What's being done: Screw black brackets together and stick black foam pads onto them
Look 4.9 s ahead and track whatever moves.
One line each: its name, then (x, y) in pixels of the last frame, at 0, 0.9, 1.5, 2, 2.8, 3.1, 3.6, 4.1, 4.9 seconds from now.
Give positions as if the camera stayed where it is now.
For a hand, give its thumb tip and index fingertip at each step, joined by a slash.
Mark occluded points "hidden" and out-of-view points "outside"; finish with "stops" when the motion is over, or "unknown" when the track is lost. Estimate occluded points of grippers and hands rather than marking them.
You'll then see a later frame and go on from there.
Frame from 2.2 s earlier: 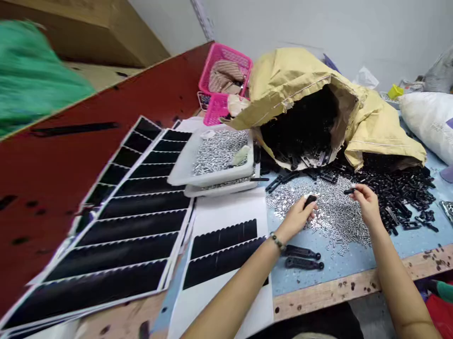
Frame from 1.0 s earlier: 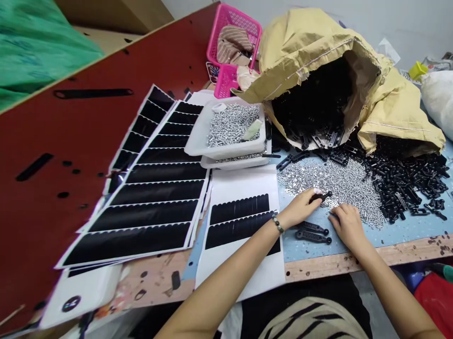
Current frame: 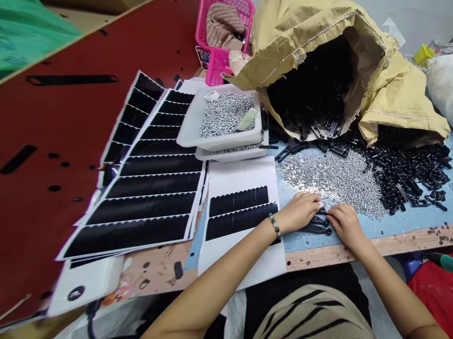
black plastic bracket: (321, 213) (305, 218) stops
black plastic bracket: hidden (322, 166) (320, 186) (304, 188) (318, 203) (312, 203) (305, 204) (307, 198) (307, 213)
left hand: (321, 207)/(325, 211) (325, 169)/(328, 169) (325, 189)/(319, 192) (304, 191)/(303, 193) (313, 205)/(314, 204) (307, 205)/(312, 206) (301, 205)/(304, 199) (303, 197)/(307, 196) (302, 211)/(307, 213)
right hand: (328, 215)/(325, 214) (366, 170)/(360, 164) (325, 185)/(329, 187) (317, 203)/(316, 204) (324, 206)/(321, 200) (321, 208)/(315, 206) (319, 209)/(314, 209) (319, 203)/(315, 204) (357, 160)/(356, 154)

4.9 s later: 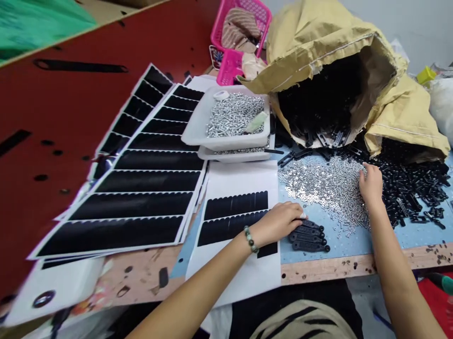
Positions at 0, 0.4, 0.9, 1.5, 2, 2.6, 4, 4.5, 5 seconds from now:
black plastic bracket: hidden hidden (327, 171) (322, 182) (296, 189) (308, 213) hidden hidden (309, 226)
left hand: (304, 222)/(308, 223) (318, 205)/(320, 205) (328, 176)/(329, 174) (329, 189)/(326, 183) (300, 192)/(299, 193) (307, 211)/(312, 212) (358, 188)/(359, 191) (364, 188)/(364, 191) (307, 218)/(307, 218)
right hand: (361, 172)/(360, 166) (354, 152)/(358, 153) (347, 160)/(345, 156) (327, 181)/(334, 178) (313, 206)/(311, 207) (317, 217)/(310, 215) (364, 194)/(360, 192) (366, 204)/(363, 201) (320, 221)/(313, 225)

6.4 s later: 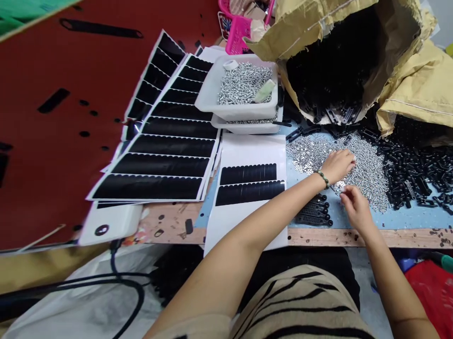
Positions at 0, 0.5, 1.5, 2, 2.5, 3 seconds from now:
green electric screwdriver: (444, 261) (444, 261) (444, 261) (444, 261) (444, 261) (399, 201)
left hand: (353, 165)/(354, 167) (307, 174)/(308, 175) (316, 216)/(320, 219) (310, 217)/(315, 201) (314, 227)/(311, 187) (317, 223)/(314, 191)
right hand: (343, 195)/(339, 192) (319, 210)/(317, 212) (337, 194)/(335, 196) (324, 223)/(318, 225) (441, 242)/(441, 228) (386, 195)/(394, 183)

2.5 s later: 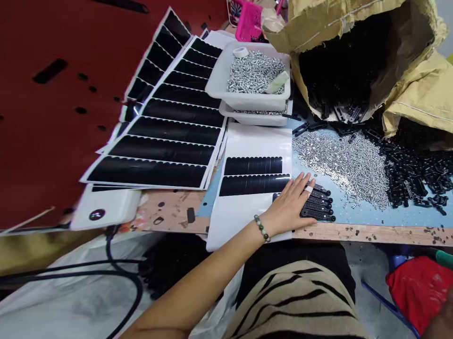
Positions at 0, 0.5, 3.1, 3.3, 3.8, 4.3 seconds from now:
green electric screwdriver: (443, 258) (409, 195) (371, 218) (376, 217) (371, 218) (383, 232)
left hand: (316, 221)/(317, 181) (320, 217)/(319, 185) (324, 216)/(324, 188) unknown
right hand: (438, 238)/(438, 226) (398, 189)/(405, 179) (345, 215)/(345, 207) (340, 214)/(341, 206) (339, 216)/(341, 208) (351, 228)/(346, 219)

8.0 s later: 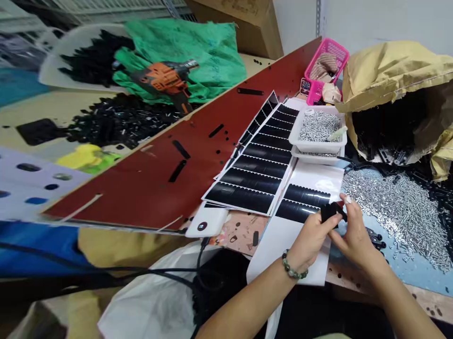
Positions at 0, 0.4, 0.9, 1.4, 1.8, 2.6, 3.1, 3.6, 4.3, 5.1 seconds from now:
strip of black foam pads: (331, 212) (347, 229) (357, 271) (360, 269) (361, 259) (357, 263) (361, 255) (358, 256) (353, 258) (362, 249)
left hand: (345, 213)/(347, 211) (344, 231)/(349, 232) (352, 262)/(363, 257) (356, 262)/(366, 254) (353, 257)/(366, 251) (351, 261)/(363, 247) (352, 258)/(365, 248) (348, 254)/(355, 241) (351, 255)/(359, 239) (356, 258)/(364, 240)
right hand: (330, 227)/(343, 201) (354, 233)/(352, 227) (375, 254)/(372, 256) (373, 252)/(375, 253) (366, 262)/(363, 262) (368, 242)/(370, 243) (369, 247)/(372, 235) (369, 237)/(367, 238) (366, 237)/(367, 241) (366, 255)/(363, 256)

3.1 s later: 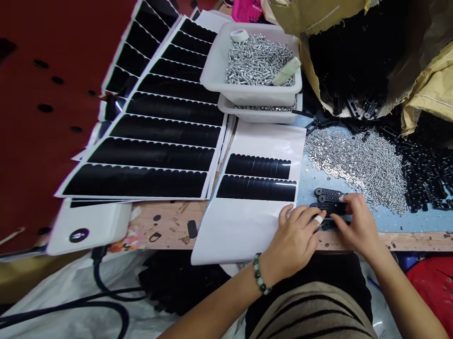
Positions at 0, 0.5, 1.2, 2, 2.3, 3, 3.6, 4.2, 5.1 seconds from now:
black plastic bracket: (330, 194) (330, 194) (330, 194) (330, 194) (330, 194) (330, 195) (322, 202) (325, 192) (333, 192)
single black foam pad: (302, 113) (302, 113) (302, 113) (302, 113) (302, 113) (302, 113) (296, 116) (326, 190) (333, 191)
left hand: (315, 230)/(329, 217) (310, 227)/(318, 212) (315, 225)/(323, 208) (319, 230)/(328, 211) (322, 218)/(327, 203) (324, 221)/(329, 202) (227, 238)/(226, 216) (314, 207)/(324, 196) (323, 207)/(327, 191)
right hand: (333, 215)/(337, 202) (333, 206)/(331, 206) (331, 204)/(331, 208) (329, 228)/(326, 230) (337, 195)/(334, 196) (335, 196)/(343, 191) (297, 104)/(303, 112) (329, 187)/(330, 192) (346, 193)/(354, 180)

